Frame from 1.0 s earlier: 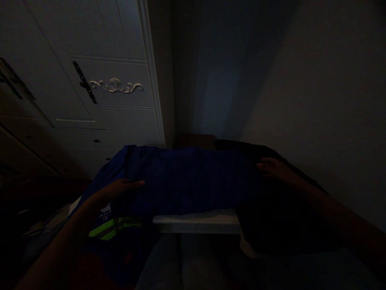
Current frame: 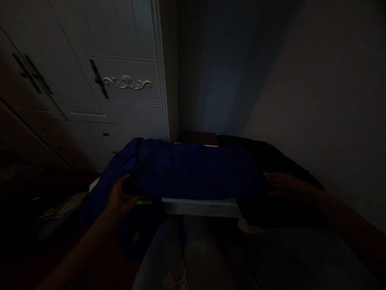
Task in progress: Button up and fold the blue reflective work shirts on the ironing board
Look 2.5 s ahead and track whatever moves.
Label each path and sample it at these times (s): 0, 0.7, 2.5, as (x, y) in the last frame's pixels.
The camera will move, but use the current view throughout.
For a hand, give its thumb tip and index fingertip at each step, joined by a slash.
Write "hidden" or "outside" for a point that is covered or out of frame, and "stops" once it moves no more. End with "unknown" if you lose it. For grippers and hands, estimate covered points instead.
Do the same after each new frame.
left hand: (133, 178)/(136, 174) (146, 169)/(148, 165) (142, 156)/(145, 153)
right hand: (264, 175)/(258, 178) (236, 146)/(231, 155) unknown

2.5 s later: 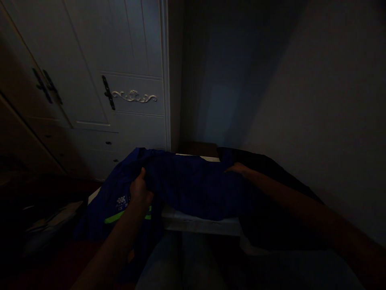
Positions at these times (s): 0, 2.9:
folded plain blue garment: (196, 185) (275, 198)
left hand: (146, 168)/(148, 166) (222, 231)/(220, 233)

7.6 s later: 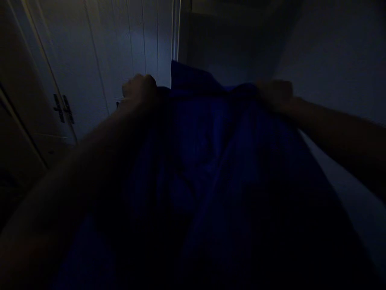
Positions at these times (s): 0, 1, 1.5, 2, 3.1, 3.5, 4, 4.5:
blue work shirt with reflective stripes: (202, 181) (200, 224) (198, 242) (198, 242) (180, 229) (181, 238) (179, 241) (179, 241)
left hand: (166, 90)/(147, 94) (129, 209)/(109, 219) unknown
right hand: (259, 87)/(267, 105) (348, 243)/(337, 221) outside outside outside outside outside/(222, 289) outside

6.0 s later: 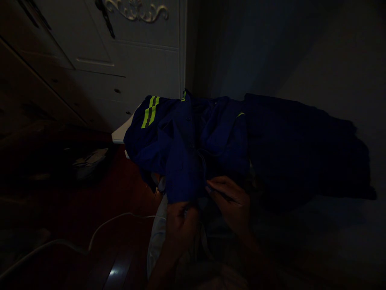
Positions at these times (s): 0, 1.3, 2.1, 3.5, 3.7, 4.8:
left hand: (194, 203)/(196, 218) (199, 185)/(199, 186) (195, 178)/(198, 181) (198, 181)/(198, 179) (198, 181)/(197, 181) (190, 186)/(190, 183)
right hand: (210, 190)/(205, 184) (207, 182)/(196, 178) (204, 182)/(191, 176) (202, 179)/(196, 179) (203, 181)/(197, 178) (196, 206)/(194, 202)

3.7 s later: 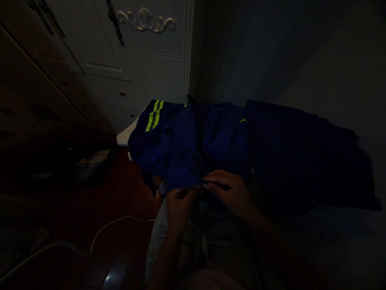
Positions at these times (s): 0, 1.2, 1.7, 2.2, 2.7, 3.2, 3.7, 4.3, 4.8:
left hand: (200, 186)/(199, 185) (192, 190)/(192, 187) (198, 204)/(192, 188) (188, 212)/(195, 200) (197, 170)/(186, 155) (189, 169)/(192, 152) (196, 167)/(201, 157) (204, 164)/(203, 158) (214, 174)/(207, 158)
right hand: (205, 185)/(200, 182) (197, 210)/(196, 207) (198, 171)/(203, 162) (210, 176)/(213, 172) (213, 170)/(213, 163) (206, 172)/(203, 170) (209, 170)/(202, 169) (212, 167)/(203, 162) (216, 166)/(207, 159)

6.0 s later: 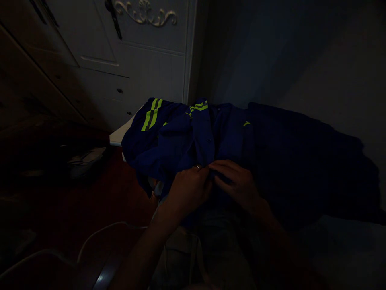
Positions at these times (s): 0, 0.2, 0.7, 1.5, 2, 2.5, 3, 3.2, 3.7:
left hand: (207, 179)/(206, 177) (207, 175)/(210, 175) (208, 168)/(210, 175) (204, 175)/(208, 173) (209, 178)/(209, 170) (210, 178)/(209, 175) (203, 176)/(205, 179) (197, 176)/(195, 181) (197, 165)/(194, 159)
right hand: (215, 175)/(205, 168) (217, 173)/(206, 167) (215, 166)/(207, 163) (215, 173)/(210, 177) (215, 171)/(209, 170) (216, 172)/(210, 151) (217, 172)/(209, 158) (224, 177)/(215, 166) (227, 167)/(227, 162)

